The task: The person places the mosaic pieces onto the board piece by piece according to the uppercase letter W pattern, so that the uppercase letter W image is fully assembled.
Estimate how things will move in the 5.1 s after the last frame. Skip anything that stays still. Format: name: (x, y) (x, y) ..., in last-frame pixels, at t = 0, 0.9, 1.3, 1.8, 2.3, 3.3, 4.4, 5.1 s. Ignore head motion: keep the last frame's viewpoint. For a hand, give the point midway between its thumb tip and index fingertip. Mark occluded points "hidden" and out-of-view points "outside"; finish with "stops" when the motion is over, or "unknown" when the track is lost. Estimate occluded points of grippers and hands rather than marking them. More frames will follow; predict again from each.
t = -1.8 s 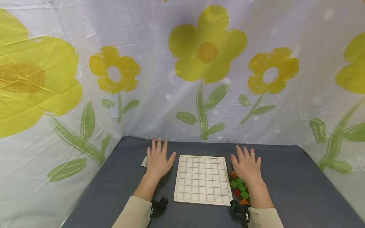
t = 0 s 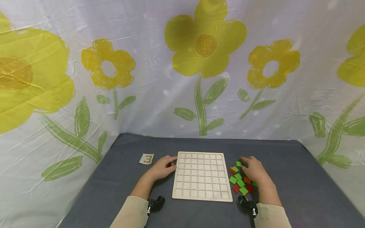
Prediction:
green square tile: (238, 163) (238, 163) (233, 157) (220, 159) (214, 167) stops
right hand: (236, 161) (235, 163) (230, 158) (217, 160) (212, 167) (210, 168) (233, 163) (226, 169)

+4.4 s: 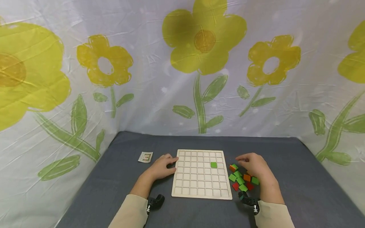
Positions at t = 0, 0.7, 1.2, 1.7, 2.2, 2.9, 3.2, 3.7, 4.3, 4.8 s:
orange square tile: (232, 168) (232, 168) (232, 168) (232, 168) (231, 170) (231, 161) (225, 161) (215, 170) stops
right hand: (232, 160) (225, 166) (226, 167) (229, 166) (228, 168) (227, 161) (222, 161) (212, 170) stops

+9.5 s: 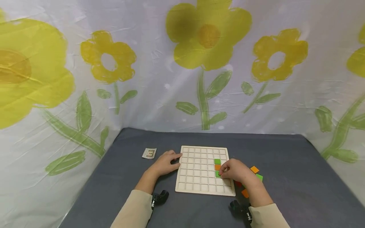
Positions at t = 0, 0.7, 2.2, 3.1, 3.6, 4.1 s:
red quarter-circle tile: (239, 184) (238, 182) (233, 173) (219, 183) stops
right hand: (216, 175) (232, 181) (228, 175) (216, 184) (215, 183) (215, 181)

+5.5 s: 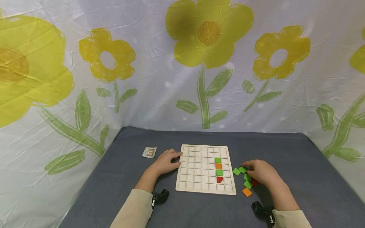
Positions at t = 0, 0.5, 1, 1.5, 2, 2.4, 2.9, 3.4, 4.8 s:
green square tile: (242, 170) (244, 167) (237, 159) (219, 167) (212, 180) stops
right hand: (239, 168) (241, 167) (233, 162) (217, 168) (210, 181) (210, 182) (209, 180) (225, 166) (252, 166)

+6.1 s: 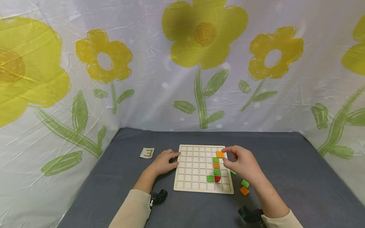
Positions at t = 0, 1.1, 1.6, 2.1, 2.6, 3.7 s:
orange square tile: (220, 155) (202, 181) (202, 181) stops
right hand: (218, 156) (201, 181) (199, 182) (199, 180) (199, 179) (195, 177)

